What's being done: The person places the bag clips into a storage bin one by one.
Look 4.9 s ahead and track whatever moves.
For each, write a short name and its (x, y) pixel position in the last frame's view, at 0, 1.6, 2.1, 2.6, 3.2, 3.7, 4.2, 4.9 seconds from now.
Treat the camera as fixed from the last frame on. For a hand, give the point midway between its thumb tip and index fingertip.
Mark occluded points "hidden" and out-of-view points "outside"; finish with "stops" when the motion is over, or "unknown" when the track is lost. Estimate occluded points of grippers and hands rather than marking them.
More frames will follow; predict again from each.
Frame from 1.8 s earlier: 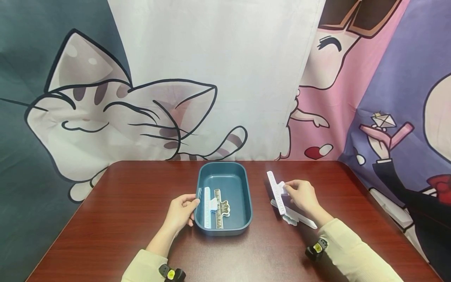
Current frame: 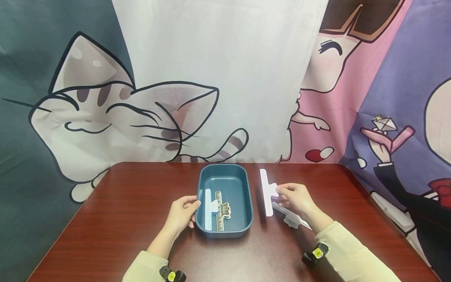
lavender bag clip: (268, 192) (258, 194) (254, 194) (252, 196) (249, 196) (247, 196) (245, 197) (242, 197)
right hand: (277, 191) (266, 191) (262, 191) (260, 192) (257, 193) (255, 192) (251, 191) (248, 192)

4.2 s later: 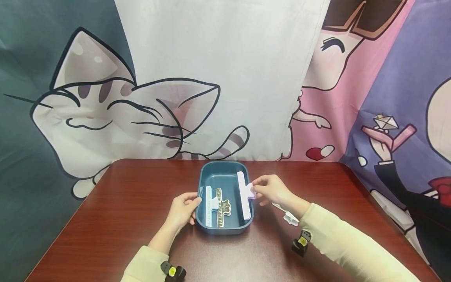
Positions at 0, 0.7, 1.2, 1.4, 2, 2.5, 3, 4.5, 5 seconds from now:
lavender bag clip: (245, 194) (242, 194) (241, 195) (239, 195) (235, 195) (234, 196) (233, 197) (229, 200) (228, 202)
right hand: (252, 189) (249, 190) (246, 190) (244, 190) (242, 191) (239, 191) (236, 192) (234, 197) (233, 198)

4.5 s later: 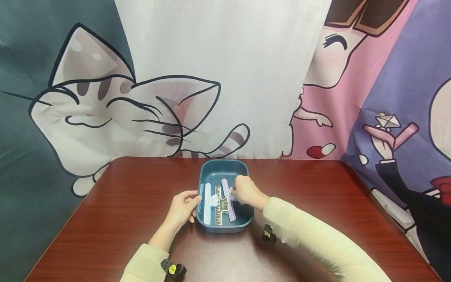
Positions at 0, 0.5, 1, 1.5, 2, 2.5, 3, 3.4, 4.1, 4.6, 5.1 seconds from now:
right hand: (234, 195) (233, 196) (233, 198) (234, 196) (229, 194) (229, 188) (236, 186) (240, 188) (253, 190) (264, 191) (270, 192)

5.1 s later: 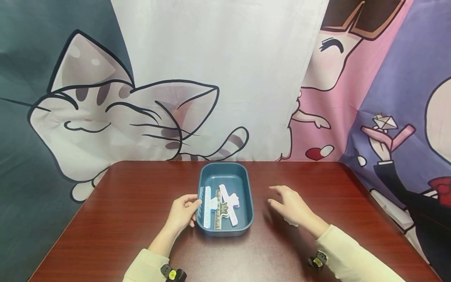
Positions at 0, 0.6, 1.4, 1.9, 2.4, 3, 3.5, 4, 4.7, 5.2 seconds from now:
dark blue and white bag clip: (291, 222) (291, 222) (293, 214) (294, 214) (294, 213) (294, 212) (295, 213) (295, 212) (296, 213) (292, 209)
right hand: (270, 194) (276, 198) (283, 212) (285, 216) (286, 216) (288, 210) (290, 204) (293, 201) (292, 203) (289, 200)

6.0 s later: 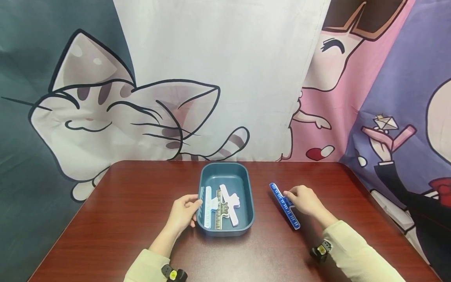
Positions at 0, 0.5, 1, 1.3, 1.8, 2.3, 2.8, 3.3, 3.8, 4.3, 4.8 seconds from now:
dark blue and white bag clip: (285, 205) (282, 202) (278, 200) (276, 199) (273, 196) (267, 195) (263, 195) (258, 195) (254, 194) (248, 193) (244, 195)
right hand: (286, 196) (284, 194) (282, 193) (281, 192) (278, 190) (273, 190) (269, 190) (264, 190) (259, 190) (254, 189) (249, 189)

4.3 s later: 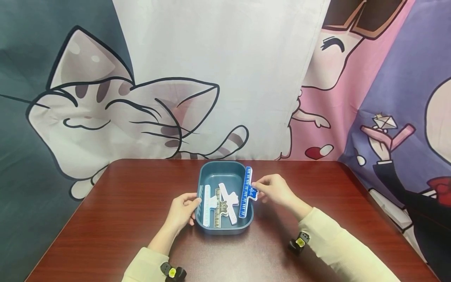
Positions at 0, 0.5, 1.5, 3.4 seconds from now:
dark blue and white bag clip: (247, 192) (243, 193) (235, 195) (224, 205)
right hand: (253, 188) (248, 188) (239, 190) (226, 197)

